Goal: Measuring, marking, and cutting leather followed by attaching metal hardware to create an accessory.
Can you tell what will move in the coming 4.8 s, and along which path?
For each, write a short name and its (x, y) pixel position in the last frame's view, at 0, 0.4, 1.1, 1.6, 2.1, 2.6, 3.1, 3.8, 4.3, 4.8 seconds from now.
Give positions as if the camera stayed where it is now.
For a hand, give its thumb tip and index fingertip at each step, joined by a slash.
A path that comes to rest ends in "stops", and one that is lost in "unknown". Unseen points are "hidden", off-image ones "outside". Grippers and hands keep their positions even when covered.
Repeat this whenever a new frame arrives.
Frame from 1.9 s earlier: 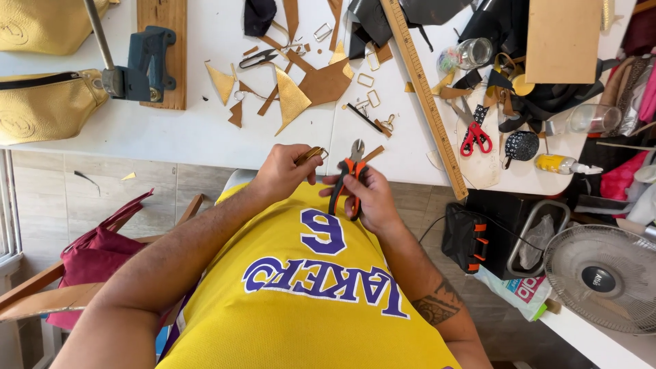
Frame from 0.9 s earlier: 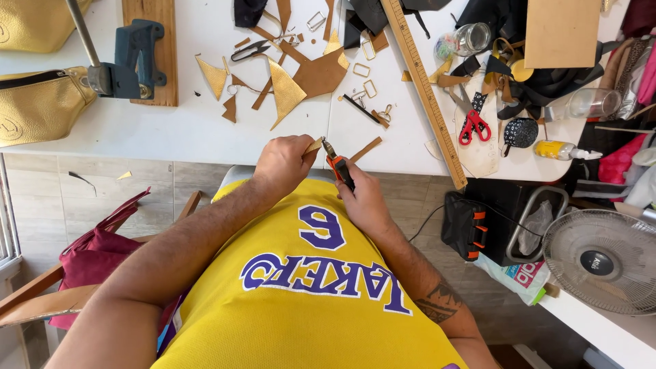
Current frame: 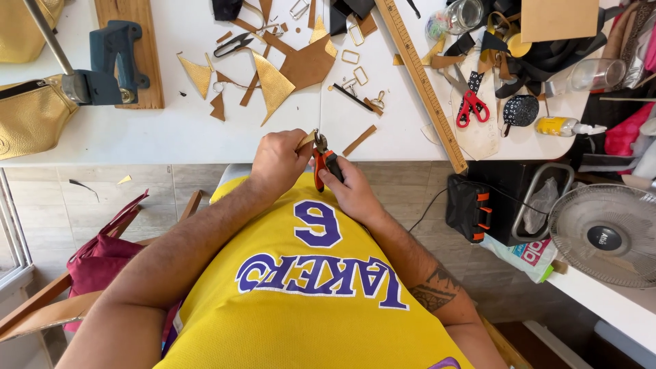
orange and black pliers: (324, 159) (326, 155) (323, 152) (322, 151) (319, 164) (323, 172) (331, 177) (329, 170) (331, 164) (332, 149)
gold leather tab with clasp: (305, 140) (308, 140) (304, 138) (302, 138) (294, 149) (291, 170) (282, 154) (290, 131) (291, 116) (304, 136)
rectangular metal ring: (316, 132) (315, 132) (312, 128) (310, 127) (300, 144) (300, 168) (299, 165) (319, 139) (315, 120) (314, 128)
left hand: (305, 143)/(304, 151) (305, 145)/(304, 148) (299, 141)/(300, 143) (296, 139)/(298, 140) (283, 141)/(283, 151) (281, 162)/(284, 166) (295, 170)/(306, 161) (315, 134)/(319, 138) (311, 118)/(306, 127) (307, 132)/(306, 144)
right hand: (319, 169)/(327, 178) (321, 164)/(327, 173) (318, 162)/(329, 171) (315, 164)/(325, 163) (318, 176)/(326, 182) (339, 182)/(338, 167) (336, 191)/(343, 191) (319, 191)/(320, 197) (322, 176)/(314, 170) (335, 167)/(342, 137)

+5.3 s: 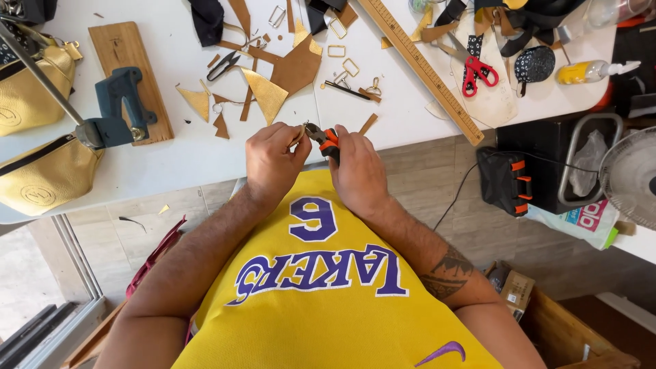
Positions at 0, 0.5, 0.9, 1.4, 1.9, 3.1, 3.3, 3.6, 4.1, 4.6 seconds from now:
orange and black pliers: (326, 142) (326, 144) (326, 154) (327, 156) (326, 151) (331, 152) (331, 151) (330, 149) (337, 167) (330, 175)
gold leather tab with clasp: (296, 137) (298, 137) (299, 155) (303, 170) (307, 172) (297, 152) (297, 151) (295, 150) (312, 184) (306, 168)
rectangular metal ring: (305, 126) (305, 127) (301, 146) (300, 155) (307, 153) (306, 141) (305, 139) (304, 137) (316, 169) (315, 160)
left hand: (299, 130)/(302, 139) (300, 134)/(303, 142) (298, 154)/(296, 158) (299, 166)/(296, 164) (303, 167)/(295, 164) (299, 149)/(291, 162) (299, 147)/(291, 162) (300, 147)/(291, 161) (305, 184)/(298, 182) (301, 199)/(302, 194)
right hand: (333, 158)/(337, 130) (333, 161)/(338, 141) (342, 166)/(344, 153) (347, 151)/(348, 146) (345, 142)/(351, 138) (335, 168)/(341, 149) (335, 167)/(341, 150) (337, 165)/(343, 153) (354, 161)/(358, 160) (350, 161)/(360, 164)

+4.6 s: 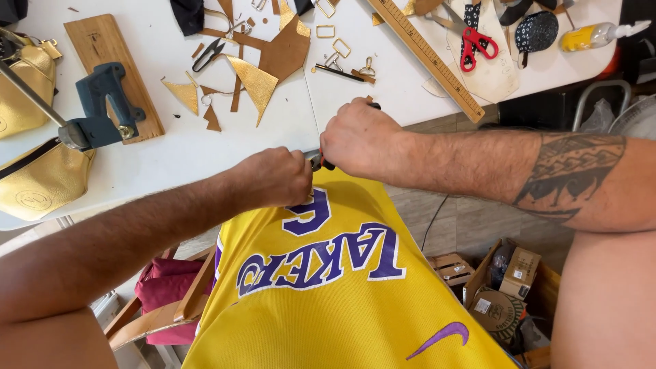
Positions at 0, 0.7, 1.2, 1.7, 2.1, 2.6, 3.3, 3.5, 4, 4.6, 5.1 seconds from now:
orange and black pliers: (322, 159) (336, 105) (363, 115) (380, 93) (377, 83) (397, 89) stops
gold leather tab with clasp: (298, 154) (286, 131) (279, 117) (255, 122) (251, 145) (256, 149) (250, 141) (259, 133) (265, 131) (268, 130) (276, 121)
rectangular metal ring: (305, 144) (303, 130) (337, 123) (356, 106) (317, 109) (317, 109) (290, 106) (264, 119) (261, 121) (270, 122) hidden
left hand: (296, 187)/(297, 181) (311, 140)/(308, 134) (297, 121)/(294, 122) (260, 124)/(268, 128) (249, 135)/(260, 136) (256, 147)/(264, 150) (243, 136)/(259, 132) (251, 126)/(269, 124) (259, 121)/(277, 121) (265, 120)/(281, 118) (284, 118)/(298, 125)
right hand: (344, 144)/(354, 146) (309, 137)/(318, 121) (343, 122)/(353, 118) (359, 104)/(368, 99) (370, 95)/(383, 86) (339, 109)/(328, 99) (297, 113)/(297, 111) (273, 117)/(273, 114) (270, 122)/(270, 119) (276, 126)/(275, 122) (288, 123)/(285, 123)

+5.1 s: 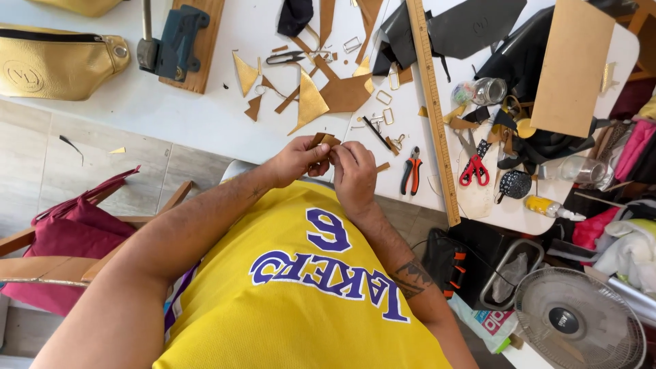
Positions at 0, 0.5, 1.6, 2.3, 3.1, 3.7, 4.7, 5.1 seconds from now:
gold leather tab with clasp: (323, 142) (332, 150) (345, 145) (352, 144) (353, 140) (353, 144) (345, 147) (344, 148)
rectangular metal ring: hidden hidden (362, 143) (367, 148) (374, 145) (376, 145) (362, 144) (368, 147)
left hand: (330, 144)/(336, 155) (342, 154)/(337, 171) (346, 152)/(350, 148) (355, 152)/(357, 139) (357, 148)/(356, 138) (356, 148)/(352, 142) (351, 147)/(351, 145) (350, 148)/(351, 145)
right hand: (334, 150)/(332, 148) (345, 147)/(344, 139) (352, 148)/(358, 147) (362, 151)/(366, 152) (365, 147)/(371, 143) (369, 148)/(375, 141) (368, 145)/(359, 145) (366, 148)/(366, 154)

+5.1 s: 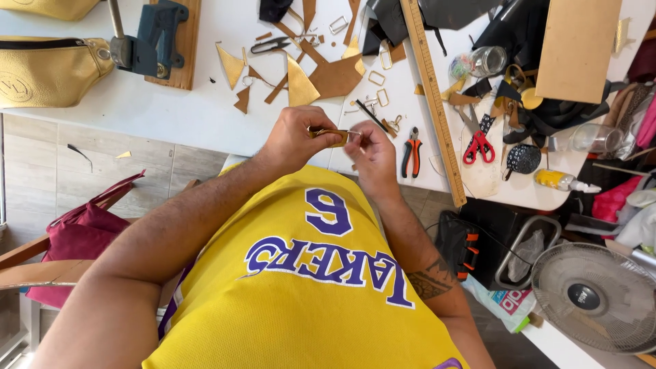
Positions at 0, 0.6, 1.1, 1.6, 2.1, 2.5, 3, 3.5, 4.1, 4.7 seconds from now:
gold leather tab with clasp: (331, 136) (330, 147) (330, 147) (332, 142) (337, 147) (339, 147) (340, 145) (341, 141) (340, 140) (348, 139)
rectangular metal ring: (354, 133) (355, 144) (348, 148) (356, 145) (362, 146) (364, 145) (364, 146) (369, 143) (362, 142) (373, 140)
left hand: (337, 136)/(338, 133) (333, 153)/(341, 139) (326, 153)/(336, 106) (318, 142)/(327, 109) (324, 146)/(336, 133) (323, 142)/(337, 133) (333, 149)/(339, 133) (338, 145)/(341, 127) (340, 139)/(344, 129) (346, 141)/(350, 131)
right hand: (352, 134)/(353, 141) (343, 150)/(354, 153) (337, 147)/(345, 154) (342, 145)/(351, 153) (347, 149)/(358, 156) (348, 147)/(360, 152) (349, 148)/(364, 147) (353, 144)/(365, 147) (349, 143)/(361, 145) (350, 144)/(375, 151)

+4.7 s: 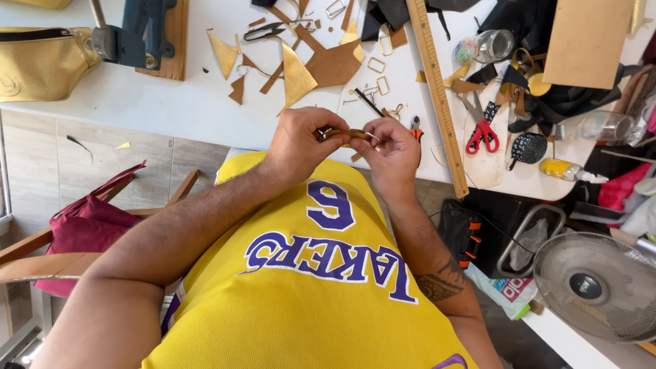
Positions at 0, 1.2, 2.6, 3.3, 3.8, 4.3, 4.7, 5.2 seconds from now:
rectangular metal ring: (371, 136) (367, 134) (364, 132) (361, 131) (358, 130) (362, 132) (363, 138) (363, 139)
left hand: (343, 137)/(348, 127) (333, 141)/(339, 120) (330, 145)/(339, 125) (332, 140)/(334, 125) (328, 137)/(332, 131) (331, 138)/(334, 131) (330, 139)/(334, 127) (334, 144)/(333, 124)
right hand: (347, 141)/(373, 148) (352, 136)/(365, 138) (345, 140)/(365, 133) (332, 153)/(337, 122) (355, 137)/(357, 127) (343, 145)/(364, 139) (342, 144)/(360, 144) (344, 145)/(360, 145)

